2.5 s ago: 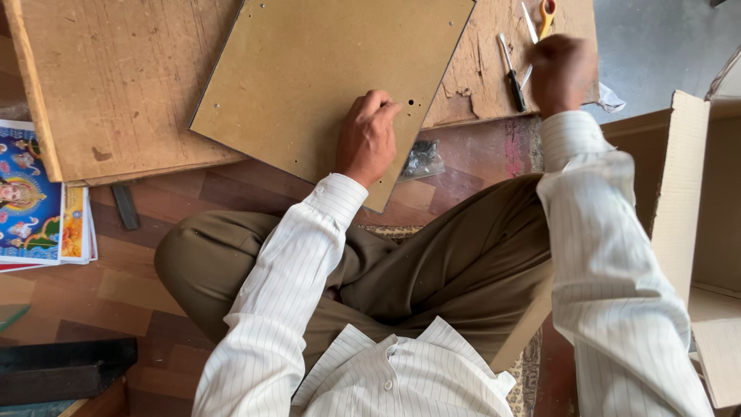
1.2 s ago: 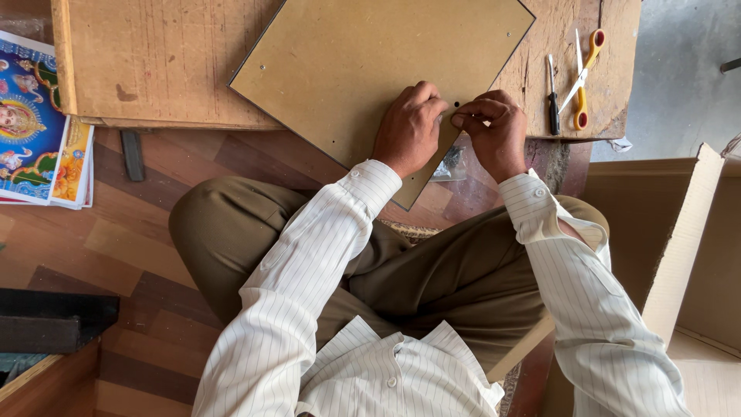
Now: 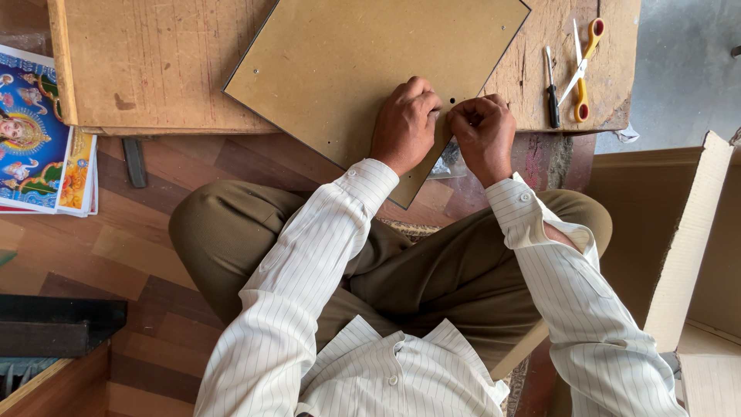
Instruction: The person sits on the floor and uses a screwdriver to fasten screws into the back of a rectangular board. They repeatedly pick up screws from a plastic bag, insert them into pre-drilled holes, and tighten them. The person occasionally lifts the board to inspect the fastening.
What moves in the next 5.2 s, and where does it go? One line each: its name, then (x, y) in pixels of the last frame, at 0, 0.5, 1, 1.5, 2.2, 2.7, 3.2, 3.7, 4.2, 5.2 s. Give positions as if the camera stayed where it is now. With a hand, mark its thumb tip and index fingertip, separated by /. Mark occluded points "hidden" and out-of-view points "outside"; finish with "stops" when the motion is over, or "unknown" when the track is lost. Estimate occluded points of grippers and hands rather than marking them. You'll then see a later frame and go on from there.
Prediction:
black-handled screwdriver: (551, 89) (551, 89) (551, 89) (553, 84) (550, 98) (542, 90) (494, 111) (484, 118) (480, 119) (475, 118)
left hand: (435, 112)/(434, 111) (436, 115)/(435, 110) (439, 126)/(440, 122) (458, 120)/(450, 121) (449, 112)/(452, 116) (452, 114)/(452, 117) (453, 126)/(456, 117) (448, 129)/(454, 125) (450, 129)/(457, 126) (466, 127)/(466, 122)
right hand: (457, 115)/(457, 114) (455, 113)/(455, 113) (487, 113)/(485, 110) (553, 122)/(562, 116) (577, 115)/(580, 101) (536, 98)/(547, 87) (509, 121)/(538, 84) (483, 126)/(505, 103) (477, 128)/(497, 103) (496, 129)/(494, 103)

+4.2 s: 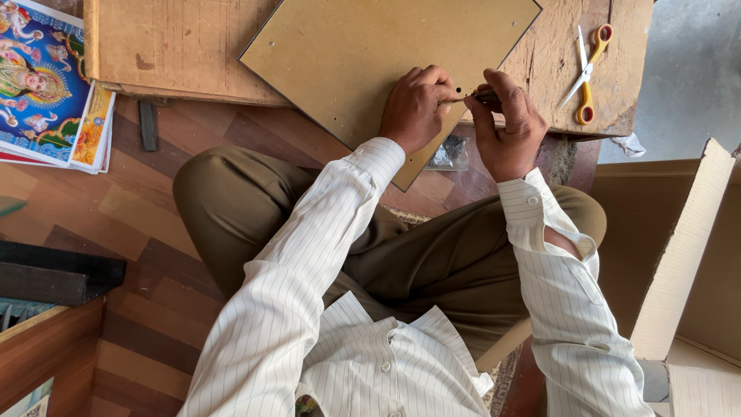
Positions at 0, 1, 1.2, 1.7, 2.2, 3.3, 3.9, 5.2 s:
black-handled screwdriver: (478, 97) (476, 94) (482, 93) (494, 96) (496, 98) (472, 94) (466, 92) (480, 92)
left hand: (447, 104)/(455, 101) (463, 103)/(463, 98) (463, 103)/(471, 94) (459, 102)/(467, 98) (460, 97)/(467, 87) (413, 101)/(406, 38) (406, 103)/(400, 45) (428, 80)/(439, 79)
right hand: (471, 98)/(491, 71) (487, 95)/(486, 67) (480, 94)/(487, 80) (481, 93)/(502, 73) (483, 88)/(508, 97) (466, 91)/(475, 101) (456, 88)/(466, 92) (476, 88)/(476, 99)

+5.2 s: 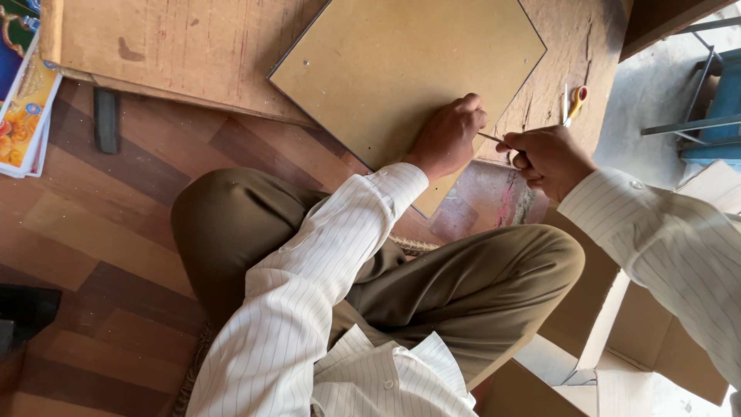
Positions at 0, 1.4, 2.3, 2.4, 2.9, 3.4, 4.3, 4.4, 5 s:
black-handled screwdriver: (500, 141) (490, 133) (494, 131) (499, 133) (521, 127) (533, 139) (547, 150) stops
left hand: (466, 128)/(476, 129) (462, 128)/(471, 128) (467, 127)/(475, 127) (474, 129)/(482, 129) (488, 130)/(484, 133) (519, 141)/(514, 134) (512, 147)/(507, 141) (512, 147)/(510, 141) (506, 144)/(504, 139)
right hand: (508, 143)/(505, 152) (496, 133)/(497, 132) (504, 131)/(504, 132) (506, 130)/(505, 132) (527, 121)/(527, 103) (544, 122)/(550, 110) (546, 145)/(554, 133) (542, 142)/(550, 138) (552, 150)/(562, 130)

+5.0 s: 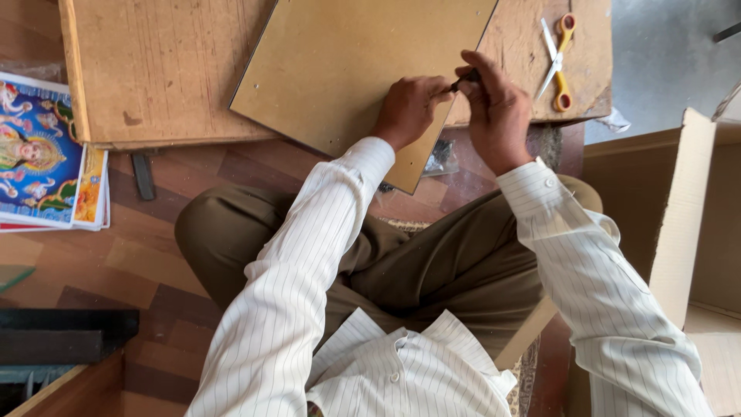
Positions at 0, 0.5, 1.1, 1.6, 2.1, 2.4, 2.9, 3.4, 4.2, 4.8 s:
rectangular brown board: (366, 58) (366, 58) (366, 58) (366, 58) (366, 58) (366, 58) (366, 58) (371, 66) (368, 68) (385, 31)
black-handled screwdriver: (463, 80) (472, 74) (471, 75) (461, 78) (466, 73) (465, 74) (473, 78) (459, 174) (450, 163) (447, 137)
left hand: (448, 91)/(446, 88) (452, 95)/(449, 89) (451, 93)/(445, 93) (448, 91)/(444, 91) (447, 92)/(448, 87) (448, 91)/(447, 88) (443, 92)/(448, 75) (371, 162)/(367, 175) (389, 185)/(393, 186) (394, 185)/(397, 186)
right hand: (468, 78)/(467, 55) (457, 75)/(476, 75) (463, 75)/(471, 71) (463, 73)/(468, 53) (462, 68)/(471, 64) (460, 68)/(469, 69) (498, 58)/(506, 52) (450, 119)/(446, 139) (424, 141)/(424, 142) (422, 146)/(424, 142)

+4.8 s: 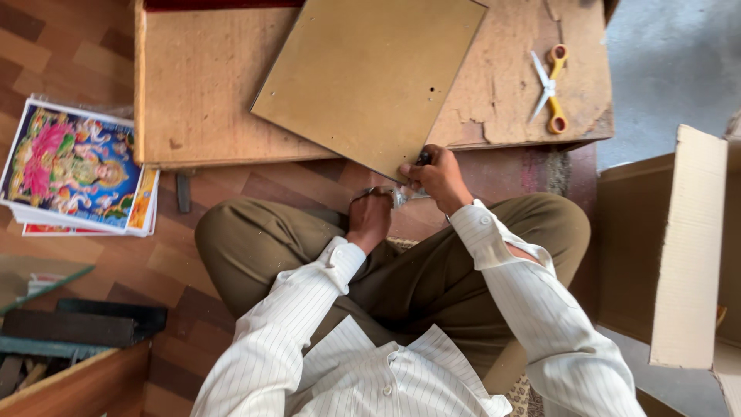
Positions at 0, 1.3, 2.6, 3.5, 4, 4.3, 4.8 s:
rectangular brown board: (370, 70) (373, 57) (354, 54) (356, 52) (363, 53) (363, 61) (359, 75)
black-handled screwdriver: (425, 159) (400, 187) (429, 140) (430, 139) (428, 137) (448, 153) (440, 124)
left hand: (385, 205)/(388, 206) (372, 175)/(376, 173) (396, 153)/(400, 158) (397, 154)/(399, 158) (387, 152)/(386, 157) (380, 149)/(376, 155) (382, 138)/(380, 135)
right hand: (401, 167)/(405, 164) (391, 189)/(388, 178) (419, 142)/(419, 135) (414, 137)/(418, 136) (406, 136)/(412, 137) (449, 126)/(456, 113) (435, 110)/(441, 90)

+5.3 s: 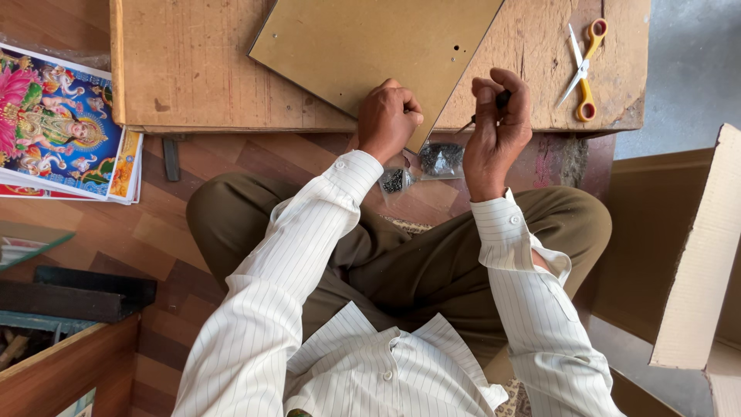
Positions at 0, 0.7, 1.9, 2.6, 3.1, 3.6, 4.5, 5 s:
black-handled screwdriver: (489, 109) (462, 117) (434, 129) (422, 136) (419, 136) (422, 137) (407, 136) (416, 141)
left hand: (416, 116)/(413, 115) (415, 121)/(412, 122) (408, 121)/(407, 121) (402, 117)/(406, 121) (401, 117)/(407, 121) (404, 117)/(406, 121) (397, 112)/(402, 119) (393, 115)/(402, 121)
right hand: (489, 89)/(495, 73) (458, 103)/(470, 86) (437, 131)/(445, 114) (425, 139)/(430, 124) (421, 139)/(424, 125) (417, 134)/(427, 129) (402, 138)/(412, 116) (401, 129)/(427, 146)

